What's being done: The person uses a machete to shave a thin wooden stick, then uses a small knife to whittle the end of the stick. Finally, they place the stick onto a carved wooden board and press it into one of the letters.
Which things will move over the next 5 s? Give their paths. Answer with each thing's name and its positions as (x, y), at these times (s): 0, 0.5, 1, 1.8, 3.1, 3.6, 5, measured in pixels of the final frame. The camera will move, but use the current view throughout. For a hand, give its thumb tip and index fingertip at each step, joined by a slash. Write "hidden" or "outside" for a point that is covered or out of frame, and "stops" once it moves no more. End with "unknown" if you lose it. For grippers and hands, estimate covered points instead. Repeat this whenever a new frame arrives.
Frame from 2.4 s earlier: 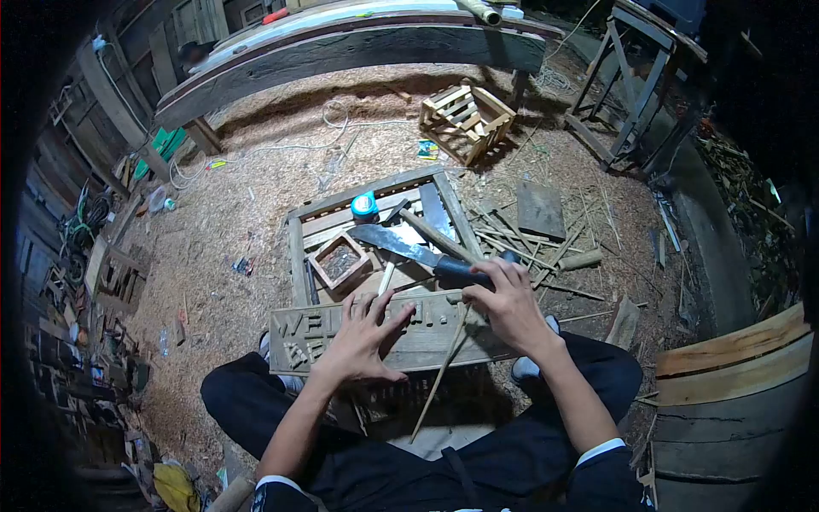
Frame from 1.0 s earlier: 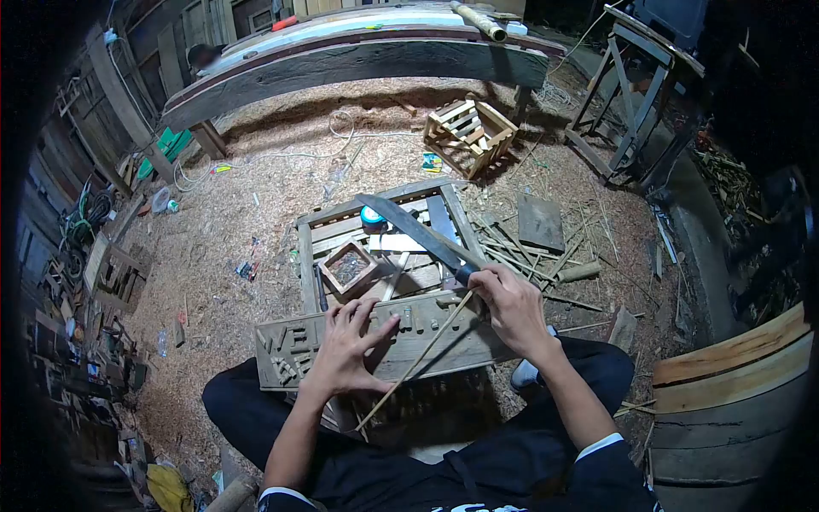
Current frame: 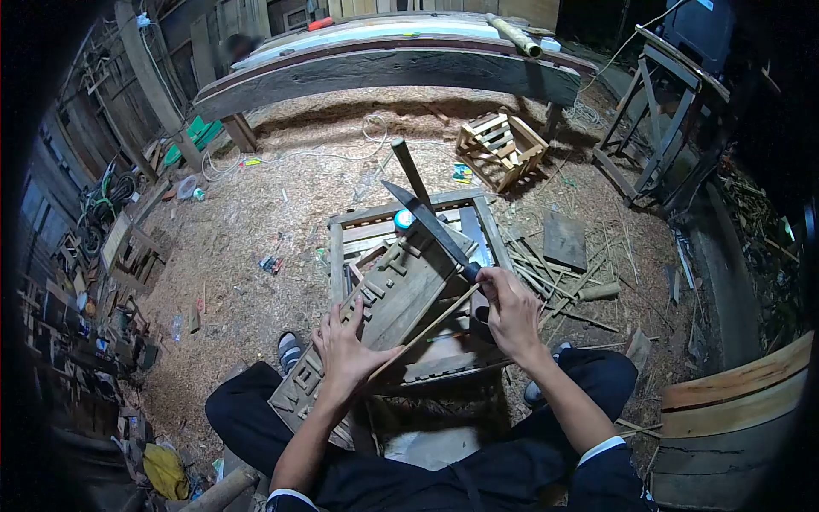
wooden sign board with raised letters: (371, 320) (372, 319) (372, 320) (366, 306) (367, 306) (368, 307) (350, 308)
machete with black handle: (445, 241) (412, 258) (413, 260) (404, 253) (391, 270) (397, 272) (426, 256)
long thin wooden stick: (420, 337) (393, 347) (387, 352) (384, 336) (457, 317) hidden hidden
hammer with wooden handle: (412, 177) (389, 187) stops
left hand: (399, 349)/(359, 294) (397, 352)/(358, 298) (363, 340)/(353, 302) (343, 312)/(332, 293) (400, 328)/(395, 303) (397, 324)/(373, 283) (376, 321)/(337, 280)
right hand: (485, 284)/(483, 272) (462, 285)/(455, 270) (456, 289)/(451, 276) (455, 284)/(440, 265) (488, 254)/(483, 246) (422, 300)/(440, 290) (439, 288)/(459, 292)

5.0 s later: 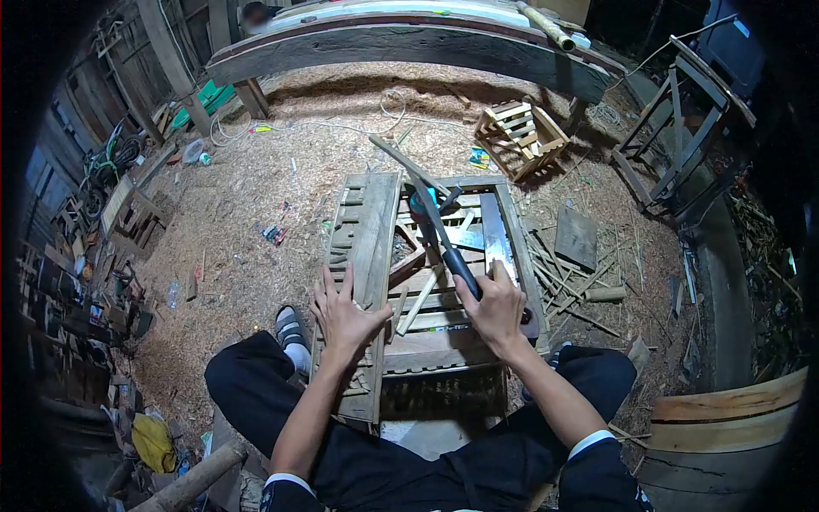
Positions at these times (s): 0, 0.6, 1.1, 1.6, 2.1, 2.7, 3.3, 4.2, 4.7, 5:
machete with black handle: (444, 242) (429, 256) stops
long thin wooden stick: hidden hidden (463, 373) (461, 346) (451, 360) (511, 357) (501, 357) stops
hand saw with brown handle: (499, 251) (499, 251) (499, 251) (499, 251) (506, 260) (590, 339) (603, 347) (591, 331) (586, 328) (587, 324)
left hand: (385, 305)/(347, 258) (395, 305)/(354, 262) (465, 344)/(462, 306) (465, 342)/(463, 301) (463, 342)/(469, 311) (533, 346)/(539, 323) (539, 327)/(556, 300) stops
right hand: (458, 277)/(477, 284) (453, 297)/(448, 254) (471, 281)/(487, 242) (480, 293)/(481, 262) (488, 323)/(500, 285) (555, 377)/(568, 362) (561, 382)/(572, 370) (563, 381)/(569, 367) (558, 377)/(568, 360) (562, 371)/(570, 354)

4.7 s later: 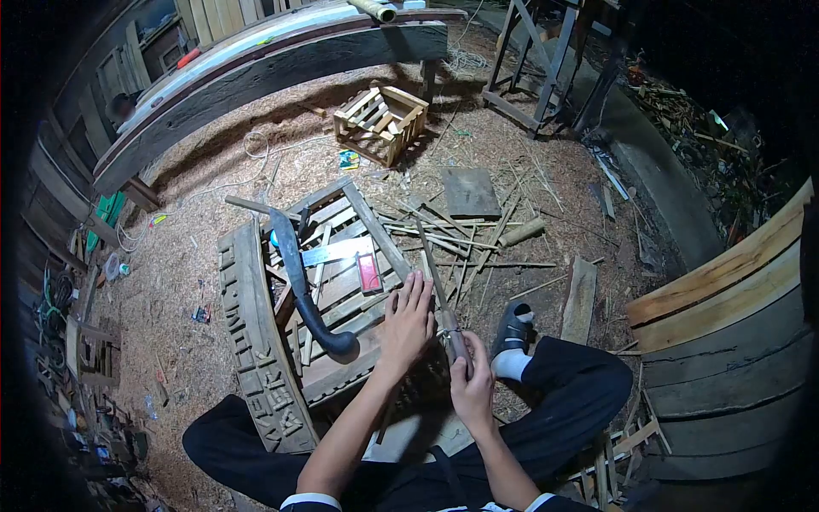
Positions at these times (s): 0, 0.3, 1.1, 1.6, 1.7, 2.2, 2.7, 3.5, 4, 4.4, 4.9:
hand saw with brown handle: (443, 301) (441, 296) (445, 304) (445, 304) (445, 302) (444, 303) (448, 313) (451, 320) (450, 316) (454, 323) (457, 328)
right hand: (458, 351)/(465, 329) (458, 345)/(465, 322) (460, 351)/(466, 327) (461, 354)/(466, 332) (459, 351)/(465, 329) (463, 355)/(469, 333) (464, 362)/(471, 340) (466, 369)/(472, 346) (468, 369)/(473, 347) (470, 370)/(475, 349) (474, 372)/(477, 351)

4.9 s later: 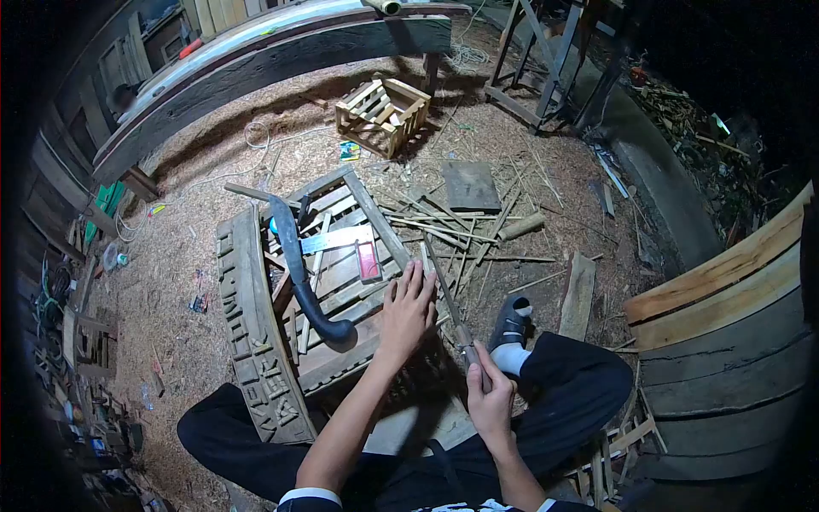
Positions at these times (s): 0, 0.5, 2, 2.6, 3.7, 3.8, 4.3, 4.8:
hand saw with brown handle: (457, 316) (456, 319) (453, 310) (454, 314) (448, 286) (447, 283) (454, 302) (447, 281)
right hand: (473, 361)/(476, 341) (475, 369)/(479, 348) (471, 356)/(474, 335) (474, 360)/(477, 340) (467, 335)/(472, 317) (465, 330)/(469, 312) (471, 348)/(475, 329) (467, 331)/(470, 312)

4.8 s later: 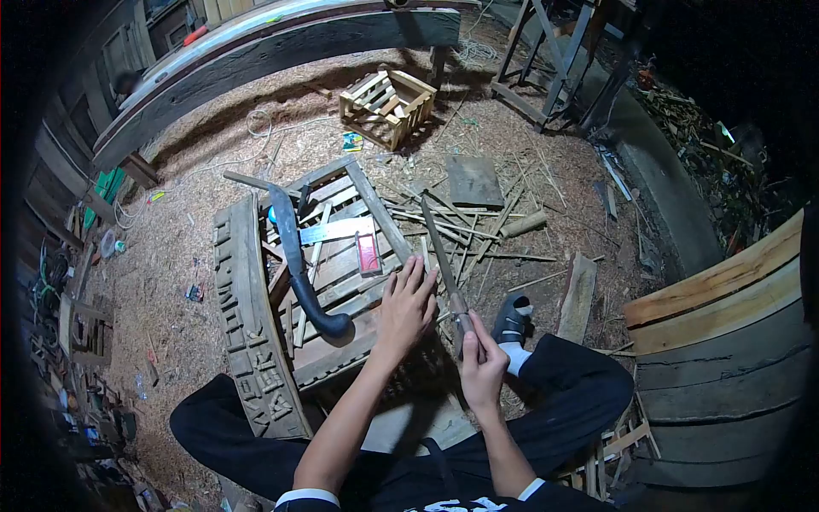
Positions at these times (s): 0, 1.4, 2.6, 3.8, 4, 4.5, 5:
hand saw with brown handle: (449, 278) (446, 270) (450, 280) (454, 305) (454, 302) (458, 315) (445, 285)
right hand: (468, 330)/(472, 310) (465, 315)/(468, 297) (467, 332)/(470, 313) (473, 351)/(474, 334) (476, 344)/(477, 324) (479, 351)/(479, 331) (464, 328)/(466, 309)

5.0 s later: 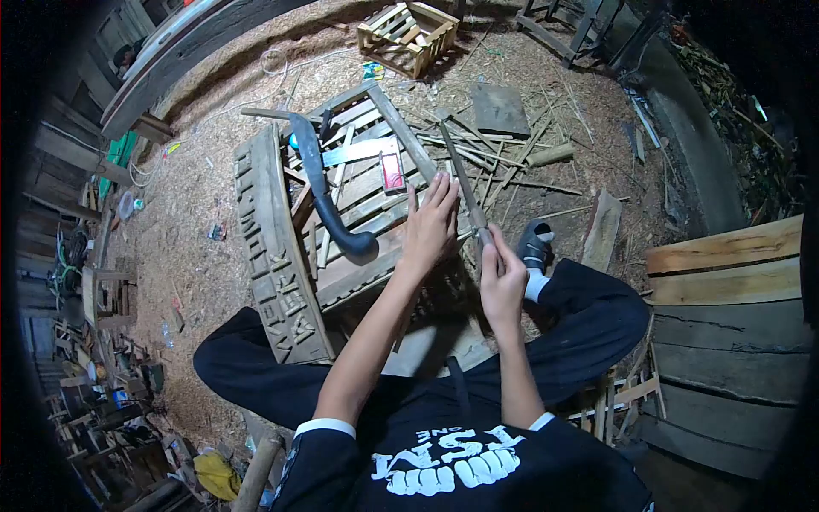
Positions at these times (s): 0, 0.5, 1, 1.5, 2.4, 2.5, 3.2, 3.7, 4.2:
hand saw with brown handle: (470, 200) (476, 217) (473, 206) (479, 227) (466, 202) (470, 220) (464, 200) (459, 184) (459, 183)
right hand: (488, 244)/(490, 226) (494, 261)/(499, 240) (491, 250)/(495, 230) (498, 277)/(501, 258) (482, 245)/(487, 227) (489, 258)/(492, 239) (482, 234)/(486, 212) (478, 222)/(482, 204) (474, 207)/(479, 190)

